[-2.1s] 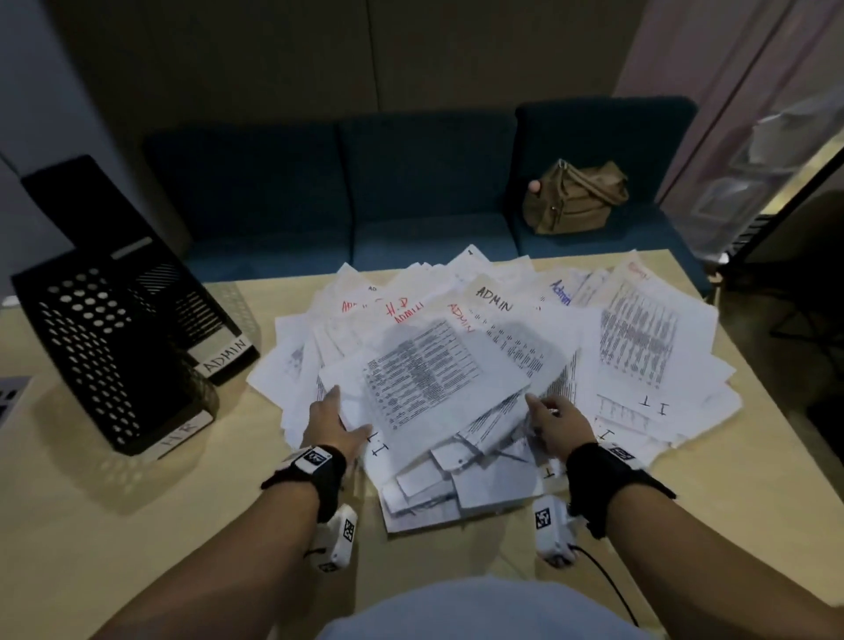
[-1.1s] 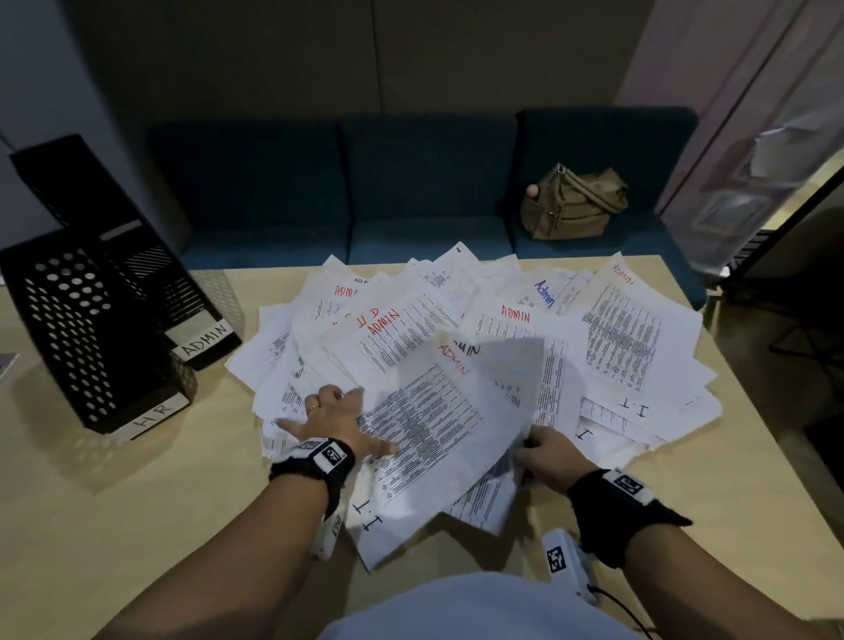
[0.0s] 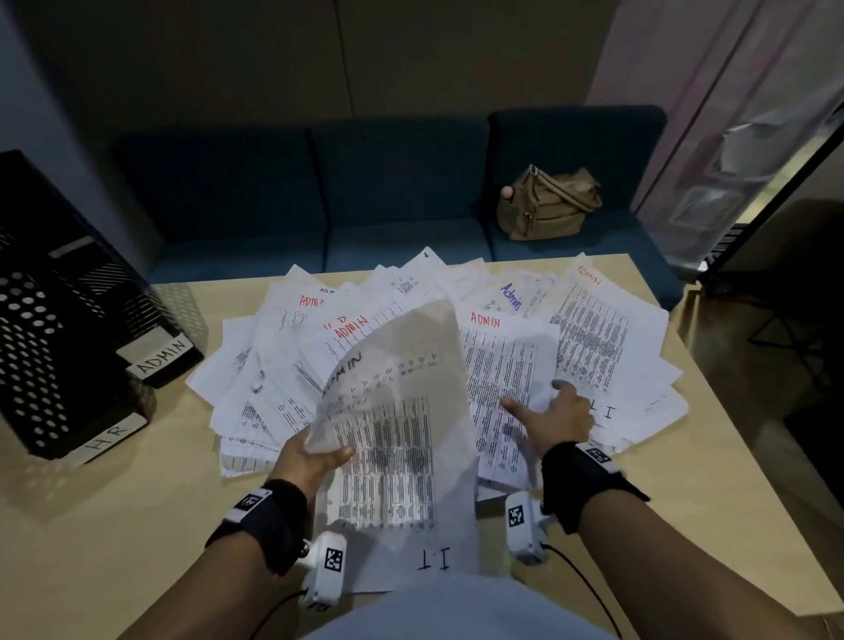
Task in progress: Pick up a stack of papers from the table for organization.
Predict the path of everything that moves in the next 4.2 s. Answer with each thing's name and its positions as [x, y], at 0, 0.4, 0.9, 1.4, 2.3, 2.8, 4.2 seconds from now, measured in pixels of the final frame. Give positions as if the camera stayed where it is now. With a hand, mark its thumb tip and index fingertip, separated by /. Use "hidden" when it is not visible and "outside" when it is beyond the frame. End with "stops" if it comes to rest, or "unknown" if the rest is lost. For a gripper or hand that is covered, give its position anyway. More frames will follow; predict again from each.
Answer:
thick stack of ADMIN papers: [396, 455] [408, 478] [407, 445] [336, 484] [402, 435] [410, 429] [425, 445]
printed sheet marked ADMIN and IT: [596, 337] [596, 337] [596, 337] [596, 337] [596, 337] [589, 342] [493, 363]
left hand: [356, 452]/[343, 430] [368, 455]/[366, 454] [369, 432]/[361, 414] [291, 480]/[287, 462] [350, 404]/[354, 399] [355, 406]/[332, 359] [374, 408]/[365, 397]
right hand: [497, 400]/[548, 385] [557, 416]/[555, 404] [495, 446]/[469, 440] [456, 389]/[469, 385] [514, 408]/[532, 379] [542, 407]/[559, 388] [493, 427]/[490, 421]

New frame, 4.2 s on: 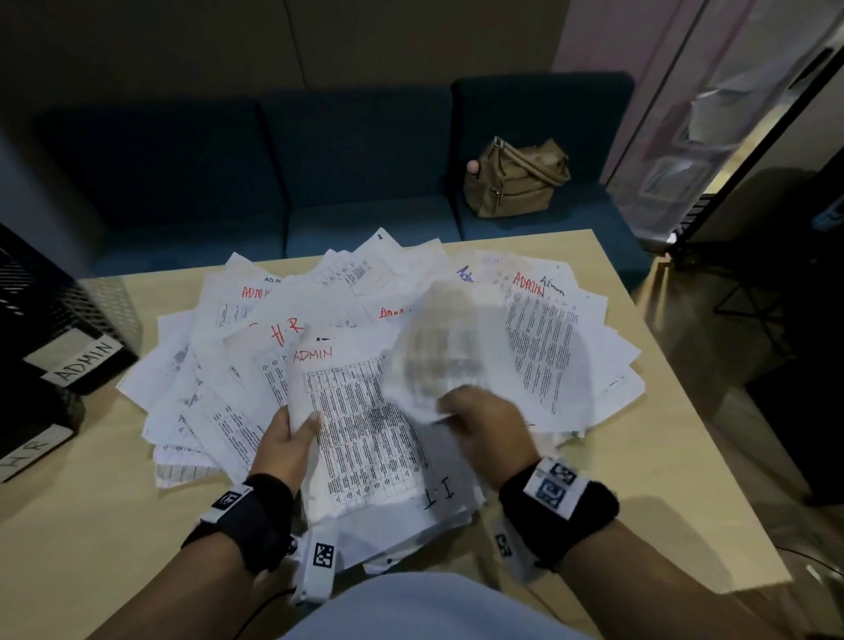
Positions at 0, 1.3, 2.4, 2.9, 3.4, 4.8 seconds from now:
printed sheet marked ADMIN in red: [541, 350] [366, 433] [346, 454] [363, 447] hidden hidden
printed sheet marked ADMIN and IT: hidden [529, 361] [523, 353] [590, 312] [375, 440] [382, 442]
left hand: [319, 407]/[311, 395] [321, 397]/[308, 395] [309, 446]/[308, 426] [320, 434]/[312, 415] [316, 395]/[320, 395] [343, 447]/[330, 428]
right hand: [442, 421]/[440, 415] [405, 464]/[378, 460] [527, 395]/[580, 396] [671, 349]/[667, 337] [452, 430]/[451, 416] [616, 335]/[628, 320]

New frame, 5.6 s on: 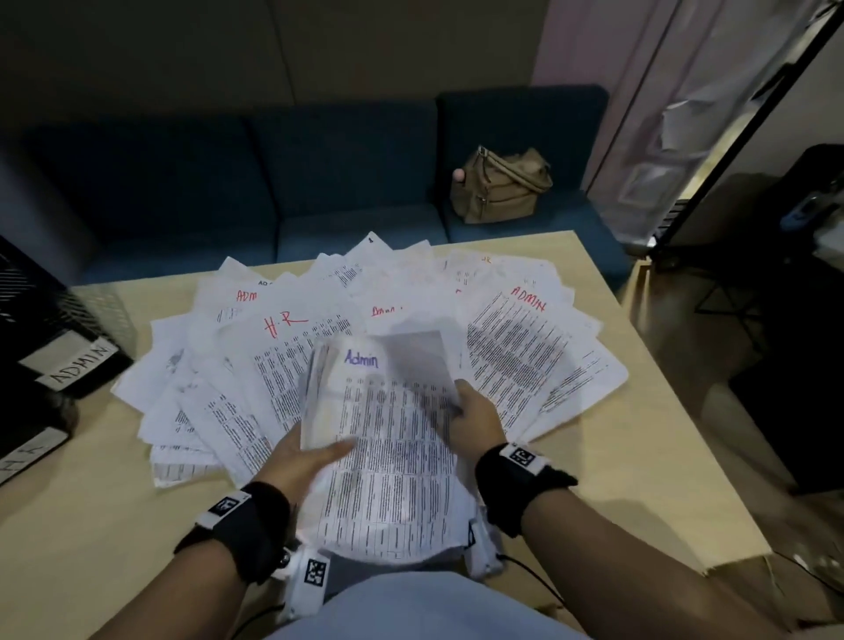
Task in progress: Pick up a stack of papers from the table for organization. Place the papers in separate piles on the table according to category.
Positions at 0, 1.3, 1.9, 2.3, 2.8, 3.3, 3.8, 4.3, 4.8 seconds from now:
thick stack of ADMIN papers: [385, 449] [372, 441] [373, 465] [359, 444] [66, 549] [17, 549] stops
stack of HR papers: [280, 363] [280, 363] [280, 363] [280, 363] [310, 379] [301, 424] [308, 436] [280, 463] [290, 445]
printed sheets marked Admin in blue and red: [385, 446] [369, 440] [366, 466] hidden hidden hidden hidden hidden hidden
printed sheet marked ADMIN in red: [514, 350] [480, 362] [455, 319] [354, 431] [63, 542] [17, 549] stops
left hand: [356, 441]/[334, 416] [329, 450]/[317, 440] [327, 426]/[311, 431] [309, 454]/[297, 422] outside [148, 445]/[150, 437] [261, 455]/[213, 427] [201, 443]/[202, 434] [249, 427]/[235, 406]
right hand: [444, 413]/[434, 401] [519, 413]/[522, 398] [498, 329]/[500, 327] [411, 408]/[422, 401] [356, 409]/[396, 386] [375, 479]/[375, 465] [362, 390]/[399, 373] [426, 397]/[431, 398] [352, 476]/[350, 459]

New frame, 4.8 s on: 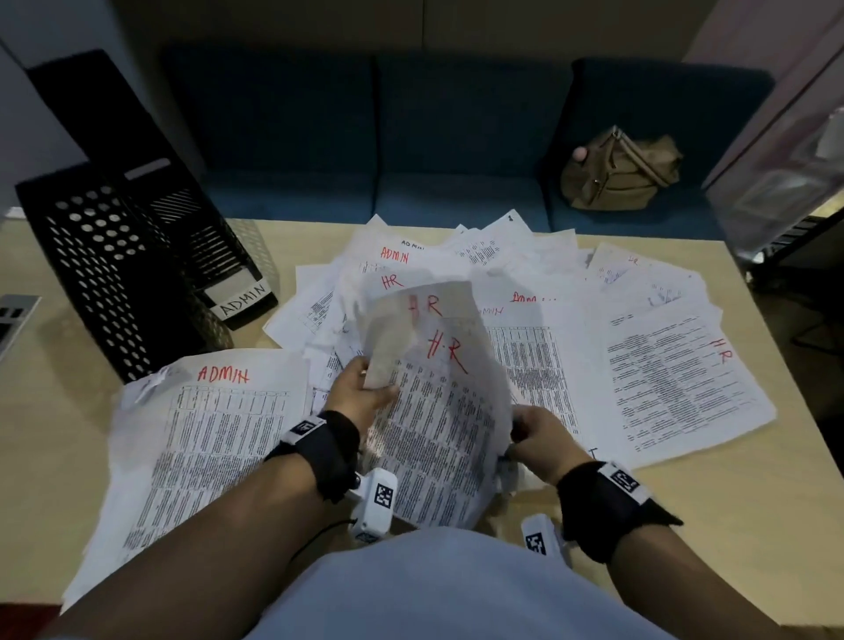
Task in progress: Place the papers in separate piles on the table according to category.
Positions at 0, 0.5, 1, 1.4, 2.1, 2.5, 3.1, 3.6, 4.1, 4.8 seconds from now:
stack of HR papers: [435, 416] [390, 427] [411, 423] [408, 430] [423, 430] [399, 416] [408, 456] [429, 479] [469, 462] [440, 442]
printed sheet with faint red ADMIN: hidden hidden hidden hidden hidden [515, 374] [527, 381] [584, 372] [522, 319] [447, 330]
left hand: [399, 391]/[383, 367] [330, 388]/[336, 383] [366, 374]/[367, 365] [367, 388]/[358, 363] [367, 386]/[366, 363] [354, 381]/[336, 357] [367, 430]/[365, 418] [391, 444]/[389, 415] [436, 419]/[431, 360] [372, 389]/[383, 396]
right hand: [497, 458]/[494, 442] [479, 381]/[488, 356] [516, 406]/[513, 394] [508, 402]/[486, 387] [515, 418]/[496, 400] [520, 387]/[531, 364] [556, 402]/[592, 387] [644, 418]/[650, 403] [585, 370]/[594, 357] [474, 437]/[485, 426]

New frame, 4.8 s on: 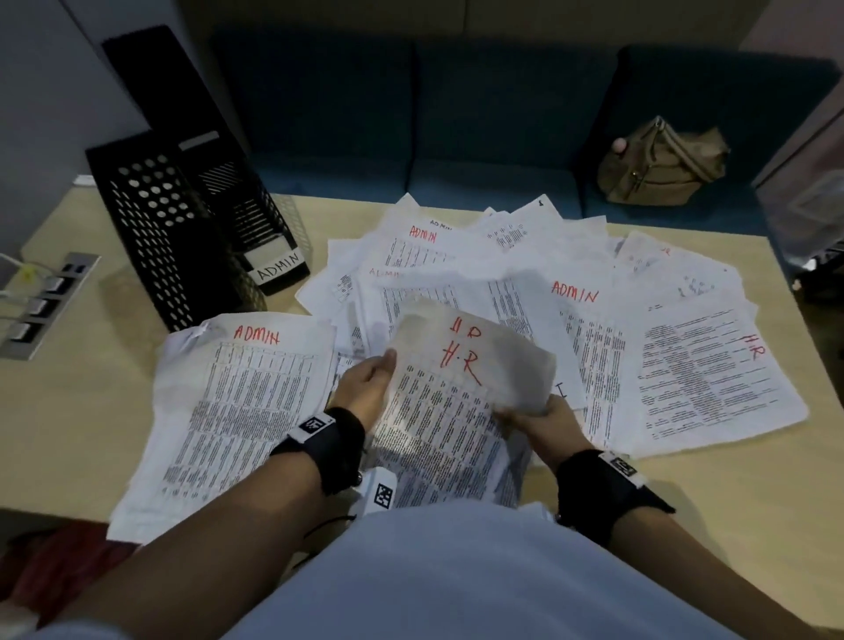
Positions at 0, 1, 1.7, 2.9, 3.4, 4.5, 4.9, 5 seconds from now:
stack of HR papers: [455, 409] [468, 395] [529, 426] [534, 418] [522, 424] [525, 423] [522, 422] [520, 418]
printed sheet with faint red ADMIN: [468, 297] [241, 393] [280, 403] stops
printed sheets marked ADMIN in black and red: hidden hidden [493, 303] [504, 300] [491, 307] [508, 301] [515, 293] [481, 280]
left hand: [394, 353]/[404, 361] [332, 349]/[331, 350] [475, 359]/[490, 344] [465, 333]/[453, 322] [487, 298]/[439, 286] [451, 336]/[452, 324] [451, 322]/[450, 335] [417, 298]/[420, 302]
right hand: [489, 407]/[500, 399] [521, 382]/[525, 380] [585, 422]/[585, 413] [567, 388]/[571, 377] [577, 402]/[568, 385] [576, 398]/[571, 384] stops

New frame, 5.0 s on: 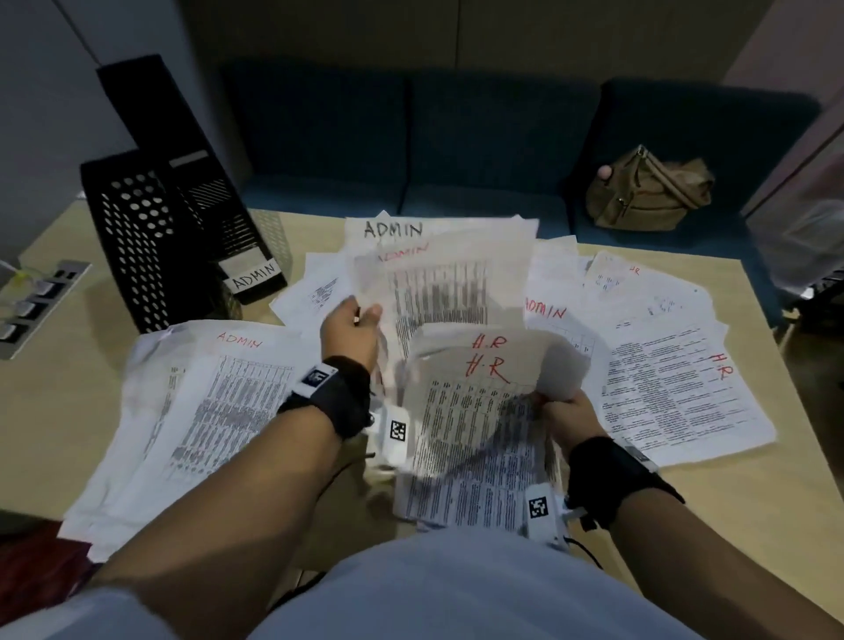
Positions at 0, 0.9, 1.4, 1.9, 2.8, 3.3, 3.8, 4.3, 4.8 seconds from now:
thick stack of ADMIN papers: [198, 422] [198, 422] [148, 425] [127, 441] stops
stack of HR papers: [477, 429] [434, 433] [369, 421] [312, 440] [298, 429] stops
thin bunch of ADMIN papers: [564, 330] [564, 330] [564, 330] [564, 330] [498, 380] [474, 398] [462, 412] [471, 453] [481, 445]
printed sheets marked ADMIN in black and red: [439, 290] [203, 422] [139, 419] [120, 433] stops
left hand: [376, 306]/[378, 310] [325, 421]/[333, 391] [229, 439]/[258, 405] [320, 424]/[330, 395] [457, 349]/[442, 370] [413, 370]/[409, 398] [425, 406]/[421, 387] [443, 419]/[438, 389] [461, 410]/[447, 363]
right hand: [538, 413]/[531, 392] [490, 414]/[498, 407] [432, 400]/[437, 389] [361, 427]/[373, 413] [505, 415]/[501, 429] [571, 420]/[554, 409] [539, 385]/[541, 378] [600, 416]/[605, 414] [596, 473]/[575, 456]

